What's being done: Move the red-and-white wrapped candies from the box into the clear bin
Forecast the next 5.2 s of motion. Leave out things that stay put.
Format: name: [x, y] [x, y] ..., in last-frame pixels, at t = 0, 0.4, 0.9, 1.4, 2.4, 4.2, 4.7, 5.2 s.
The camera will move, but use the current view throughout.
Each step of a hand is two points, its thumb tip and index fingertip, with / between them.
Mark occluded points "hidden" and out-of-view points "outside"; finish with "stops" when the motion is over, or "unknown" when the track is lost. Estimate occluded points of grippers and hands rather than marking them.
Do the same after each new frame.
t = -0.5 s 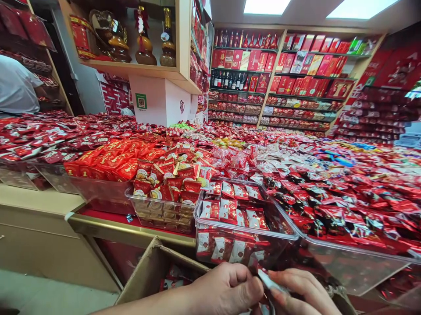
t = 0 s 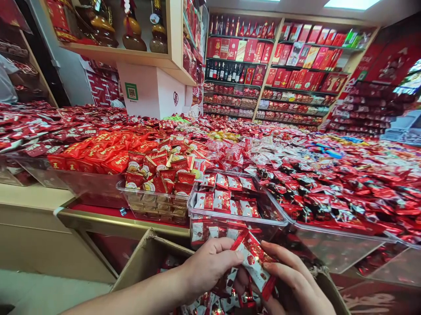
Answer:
red-and-white wrapped candy: [253, 262] [258, 268] hidden hidden [247, 208] stops
red-and-white wrapped candy: hidden hidden hidden hidden [251, 278] [246, 278] [248, 272] [248, 268]
left hand: [247, 255]/[254, 268] [235, 232]/[254, 277] [237, 238]/[252, 282] [245, 251]/[250, 297] [266, 288]/[267, 280] [258, 288]/[246, 252] [262, 289]/[248, 257] [255, 268]/[253, 249]
right hand: [270, 284]/[262, 270] [280, 291]/[277, 278] [252, 200]/[255, 205] [247, 212]/[242, 213] [264, 262]/[264, 276] unknown

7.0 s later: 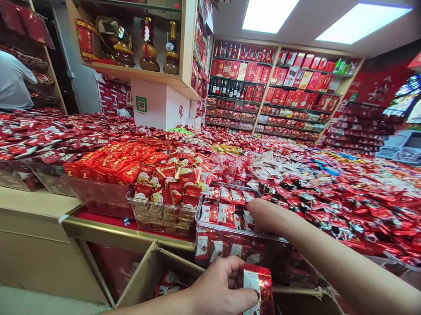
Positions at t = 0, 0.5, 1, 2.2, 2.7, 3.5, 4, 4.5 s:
red-and-white wrapped candy: [258, 290] [259, 286] hidden hidden hidden [253, 220] stops
left hand: [263, 303]/[261, 279] [262, 282]/[264, 273] [247, 260]/[264, 287] outside outside unknown
right hand: [256, 229]/[254, 225] [268, 245]/[262, 247] unknown

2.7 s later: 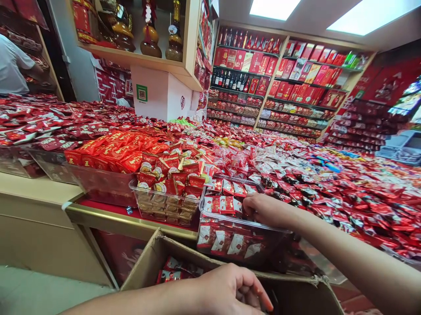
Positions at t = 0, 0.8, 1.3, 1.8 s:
right hand: [256, 215]/[251, 219] [260, 301]/outside unknown

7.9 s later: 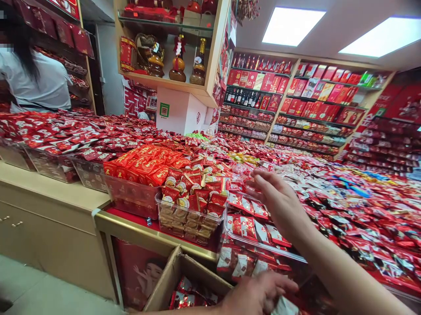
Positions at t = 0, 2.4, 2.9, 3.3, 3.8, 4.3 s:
red-and-white wrapped candy: hidden hidden hidden hidden outside [290, 303]
right hand: [257, 175]/[251, 173] [282, 254]/[279, 262] outside/[263, 314] unknown

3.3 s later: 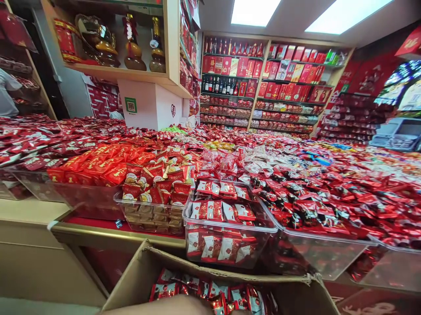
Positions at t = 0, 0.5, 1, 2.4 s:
red-and-white wrapped candy: hidden [244, 292] [240, 276] hidden

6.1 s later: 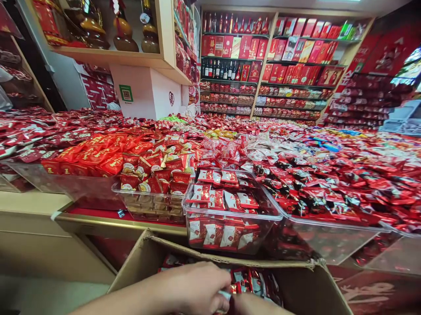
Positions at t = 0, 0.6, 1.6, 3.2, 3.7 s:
left hand: [225, 307]/[225, 303] [246, 271]/[251, 263] [251, 282]/[241, 310] unknown
right hand: outside/[218, 311] [252, 267]/[246, 279] [261, 266]/[256, 259] [221, 172]/[220, 175] unknown

